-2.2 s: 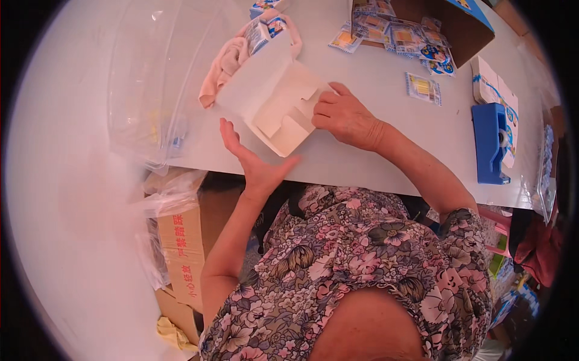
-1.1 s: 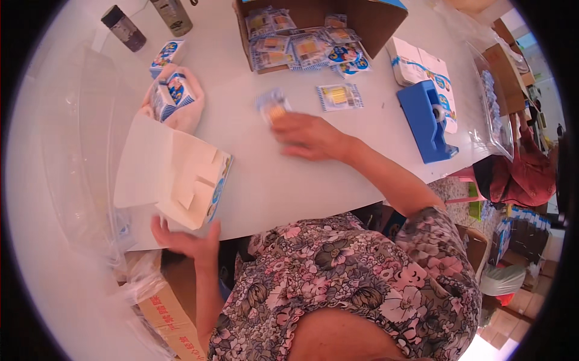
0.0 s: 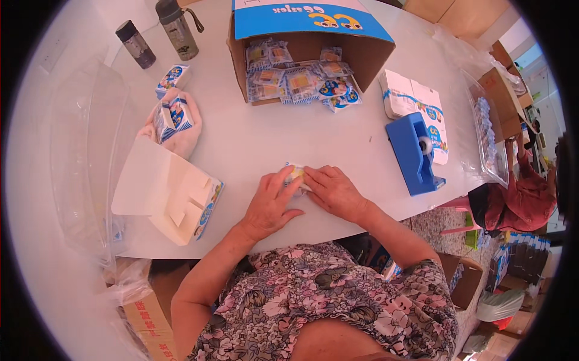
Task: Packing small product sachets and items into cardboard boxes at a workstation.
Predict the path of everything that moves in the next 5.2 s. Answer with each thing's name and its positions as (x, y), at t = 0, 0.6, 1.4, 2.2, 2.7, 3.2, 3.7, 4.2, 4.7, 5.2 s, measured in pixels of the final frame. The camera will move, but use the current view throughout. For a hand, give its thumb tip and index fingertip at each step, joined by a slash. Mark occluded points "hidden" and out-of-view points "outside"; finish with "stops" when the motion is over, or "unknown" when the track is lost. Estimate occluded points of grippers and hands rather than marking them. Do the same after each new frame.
thick stack of blue and white sachets: (295, 176) (306, 203) (296, 201) (301, 199) stops
red candy sachet: (302, 84) (294, 129) (309, 158) hidden hidden hidden hidden hidden hidden hidden
left hand: (299, 212)/(300, 183) (287, 213)/(297, 205) (287, 204)/(293, 196) (283, 209)/(287, 194) (287, 208)/(286, 196) (281, 209)/(286, 197) (284, 208)/(290, 191) (288, 210)/(298, 192) stops
right hand: (309, 199)/(304, 177) (302, 142)/(290, 125) (317, 187)/(308, 173) (248, 133)/(249, 119) (300, 140)/(296, 132) (340, 102)/(338, 100) (353, 139)/(342, 125) (337, 123)/(335, 123) (311, 165)/(312, 154) (324, 144)/(327, 137)

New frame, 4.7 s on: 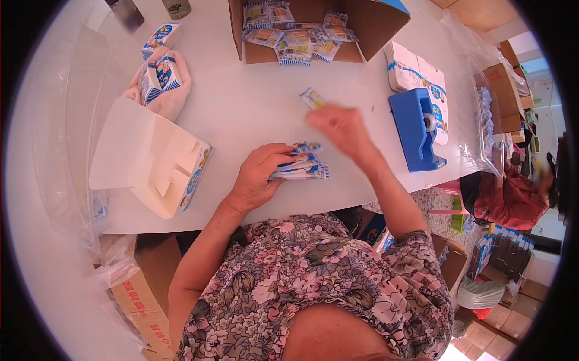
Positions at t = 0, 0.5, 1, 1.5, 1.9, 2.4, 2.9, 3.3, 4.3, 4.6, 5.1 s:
left hand: (283, 175)/(291, 156) (283, 177)/(292, 156) (286, 182)/(290, 150) (285, 177)/(291, 151) (290, 179)/(289, 150) (289, 183)/(289, 156) (290, 177)/(290, 152) (295, 183)/(291, 152) (292, 182)/(291, 150) (291, 181)/(287, 146) (289, 181)/(283, 141)
right hand: (311, 129)/(312, 118) (324, 109)/(328, 101) (298, 45)/(301, 31) (301, 124)/(301, 117) (312, 112)/(327, 104) (323, 41)/(327, 24) (332, 98)/(331, 89) (309, 80)/(306, 72) (313, 58)/(314, 49) (317, 107)/(312, 104) (312, 93)/(313, 85)

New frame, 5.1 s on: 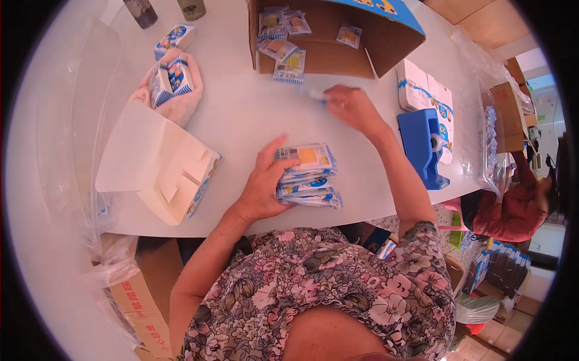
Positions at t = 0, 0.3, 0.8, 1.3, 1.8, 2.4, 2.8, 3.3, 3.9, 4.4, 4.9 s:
small white display box with lid: (176, 177) (176, 177) (176, 177) (176, 177) (176, 177) (170, 166) (171, 165) (182, 166) (180, 169) (182, 159) (182, 159)
thick stack of blue and white sachets: (307, 176) (310, 180) (306, 176) (305, 167) (320, 147) (178, 158) (184, 160) (190, 160) (188, 164) (185, 157) (185, 157)
left hand: (298, 195)/(295, 155) (301, 197)/(300, 163) (299, 195)/(293, 153) (303, 204)/(279, 132) (320, 210)/(271, 145) (213, 194)/(141, 171) (210, 194)/(144, 175) (207, 201)/(141, 190) (204, 208)/(141, 193) (208, 214)/(158, 207) (277, 175)/(285, 156)
right hand: (326, 107)/(327, 99) (299, 72)/(317, 78) (315, 167)/(307, 142) (312, 193)/(306, 145) (304, 188)/(315, 131) (188, 185)/(190, 143) (196, 149)/(182, 136) (232, 91)/(235, 91) (265, 49)/(266, 31) (321, 148)/(333, 113) (307, 176)/(314, 166)

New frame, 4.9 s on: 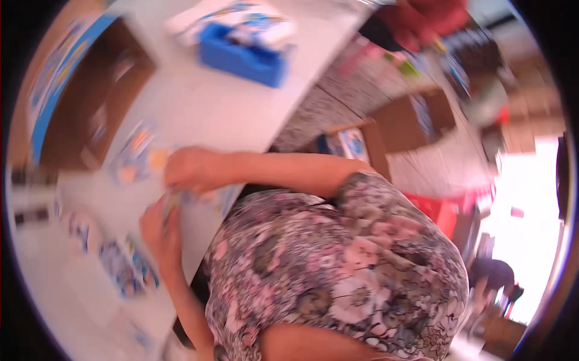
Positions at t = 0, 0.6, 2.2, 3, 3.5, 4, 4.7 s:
thin stack of blue and white sachets: (169, 206) (178, 214) (184, 202) (178, 198) (169, 197) (172, 197) (175, 197)
left hand: (170, 212)/(157, 196) (177, 228)/(164, 219) (189, 212)/(180, 213) (188, 212)/(172, 207) (185, 212)/(162, 206) stops
right hand: (179, 191)/(173, 181) (219, 173)/(207, 145) (180, 177)/(168, 163) (146, 161)/(145, 153) (135, 158)/(135, 151) (133, 147)/(121, 152) (127, 157)/(131, 158)

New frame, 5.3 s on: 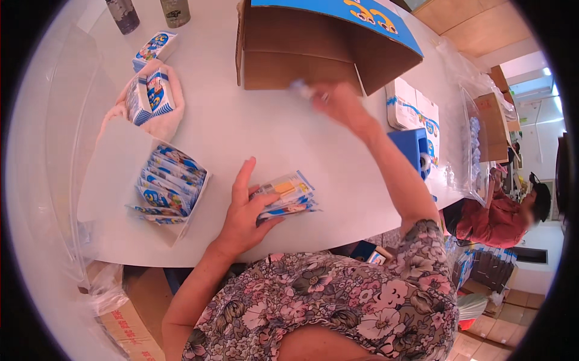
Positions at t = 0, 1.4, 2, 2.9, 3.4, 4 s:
large blue and white CC carton: (326, 43) outside outside outside stops
thin stack of blue and white sachets: (286, 197) (296, 207) (299, 214) (257, 181) (360, 230) (374, 241)
brown carton of loose sachets: hidden hidden hidden (420, 283) (420, 283) (410, 271)
left hand: (281, 218)/(276, 194) (282, 225)/(285, 197) (284, 228)/(287, 203) (251, 192)/(247, 168) (351, 230)/(372, 216) (367, 240)/(383, 236)

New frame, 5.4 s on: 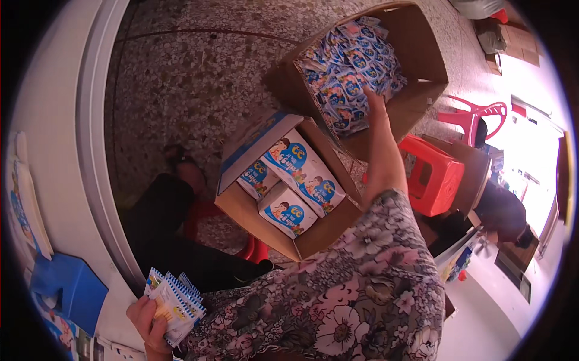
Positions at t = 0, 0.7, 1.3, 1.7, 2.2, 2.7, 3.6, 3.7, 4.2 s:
thin stack of blue and white sachets: (175, 305) (179, 311) (181, 306) (182, 300) (143, 344) (141, 345) (149, 348) stops
brown carton of loose sachets: (360, 77) (337, 80) stops
loose bunch of blue and white sachets: hidden hidden (322, 102) (385, 83) hidden (64, 309) stops
left hand: (169, 324)/(157, 322) (176, 327)/(165, 314) (178, 326)/(173, 324) (174, 312)/(168, 313) (154, 341)/(135, 349) (149, 342)/(137, 352) (156, 346)/(144, 356) stops
right hand: (346, 89)/(348, 91) (298, 122)/(302, 113) (314, 115)/(316, 101) (372, 100)/(376, 81) unknown

